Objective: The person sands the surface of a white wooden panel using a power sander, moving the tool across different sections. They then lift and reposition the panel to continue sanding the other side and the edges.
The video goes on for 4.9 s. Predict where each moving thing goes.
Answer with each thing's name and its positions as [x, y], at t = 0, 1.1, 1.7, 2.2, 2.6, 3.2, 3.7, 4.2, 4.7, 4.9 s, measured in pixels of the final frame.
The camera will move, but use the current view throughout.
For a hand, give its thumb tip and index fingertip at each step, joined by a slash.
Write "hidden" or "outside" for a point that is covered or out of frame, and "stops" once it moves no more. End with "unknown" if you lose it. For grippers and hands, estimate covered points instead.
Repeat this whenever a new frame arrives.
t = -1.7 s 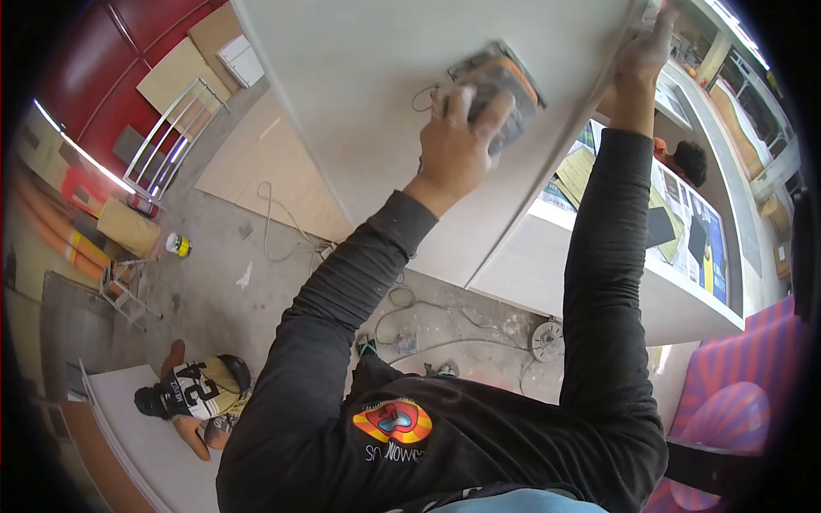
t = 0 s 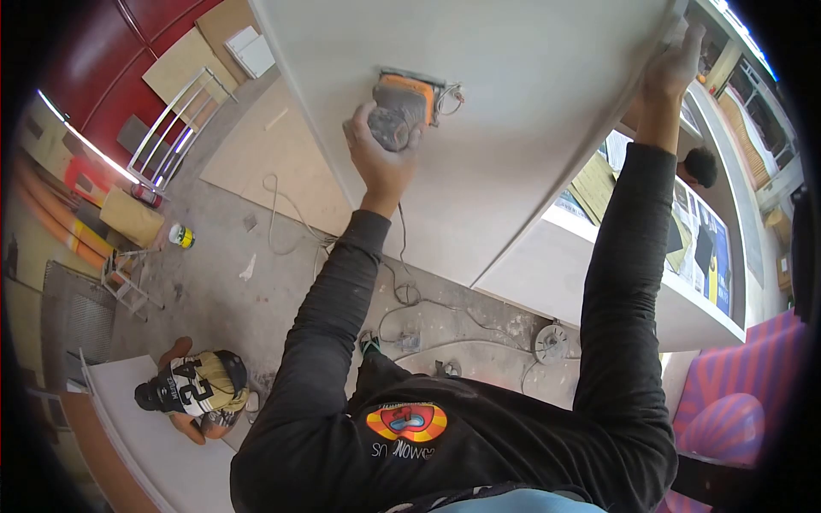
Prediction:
orange and grey power sander: [403, 106] [302, 93] [315, 118] [325, 136] [316, 115] [339, 71] [368, 104] [385, 116] [336, 79] outside
left hand: [418, 126]/[374, 100] [319, 107]/[280, 94] outside [338, 149]/[303, 137] [332, 126]/[298, 114] [348, 104]/[332, 69] [378, 134]/[348, 110] [394, 142]/[363, 119] [356, 90]/[304, 77] [387, 7]/outside
right hand: [708, 26]/[693, 18] [745, 88]/[720, 69] [730, 67]/[708, 53] [727, 63]/[703, 47] [734, 62]/[712, 50] [740, 75]/[713, 63] [736, 65]/[705, 39] [724, 56]/[685, 23] [719, 59]/[678, 26] [700, 47]/[672, 24]

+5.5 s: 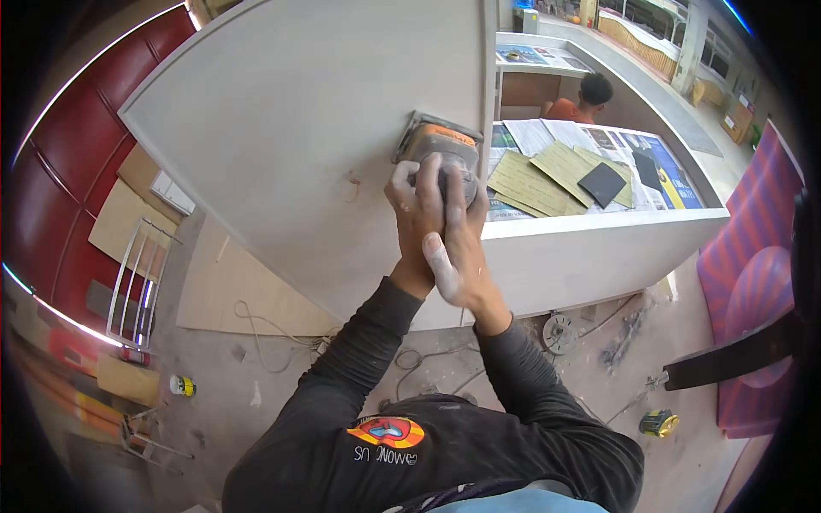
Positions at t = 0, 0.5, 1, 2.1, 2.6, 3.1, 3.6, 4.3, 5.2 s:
orange and grey power sander: [441, 151] [446, 132] outside [163, 148] [217, 173] outside [150, 54] [185, 44] [192, 212]
left hand: [466, 195]/[431, 156] [481, 216]/[432, 140] [475, 87]/outside [194, 169]/[162, 143] [256, 222]/[217, 174] [176, 149]/[155, 153] [195, 154]/[207, 150] [188, 162]/[215, 145] [190, 147]/[231, 144]
right hand: [421, 238]/[448, 175] [427, 173]/[439, 141] [414, 1]/outside [157, 177]/[141, 155] [210, 207]/[231, 169] [289, 1]/outside [158, 64]/[148, 42] [173, 27]/[175, 1] [203, 231]/[186, 221]

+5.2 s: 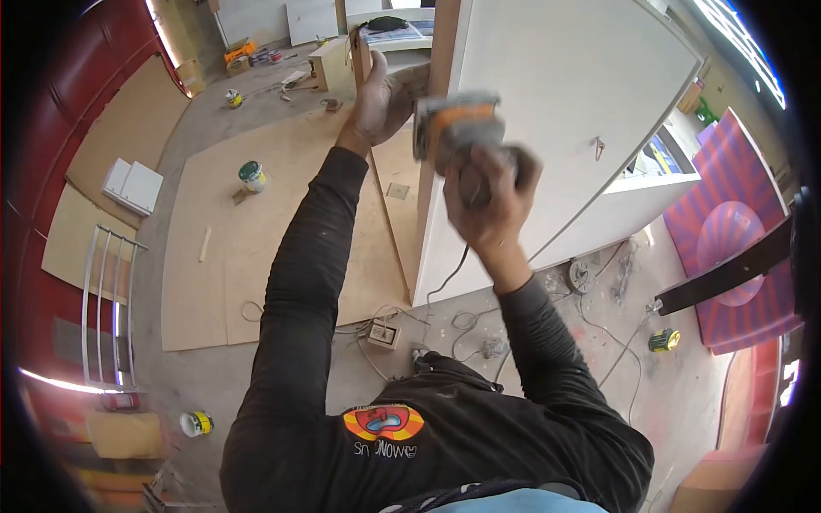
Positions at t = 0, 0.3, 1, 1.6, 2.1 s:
orange and grey power sander: [462, 139] [448, 213] [459, 201] [433, 258] [439, 279]
left hand: [372, 47]/[440, 66] [383, 49]/[438, 67] [396, 52]/[446, 62] [492, 104]/[480, 61] [514, 117]/[502, 76]
right hand: [460, 171]/[476, 149] [445, 232]/[460, 220] [451, 215]/[493, 215] [433, 267]/[451, 275] [442, 283]/[451, 292]

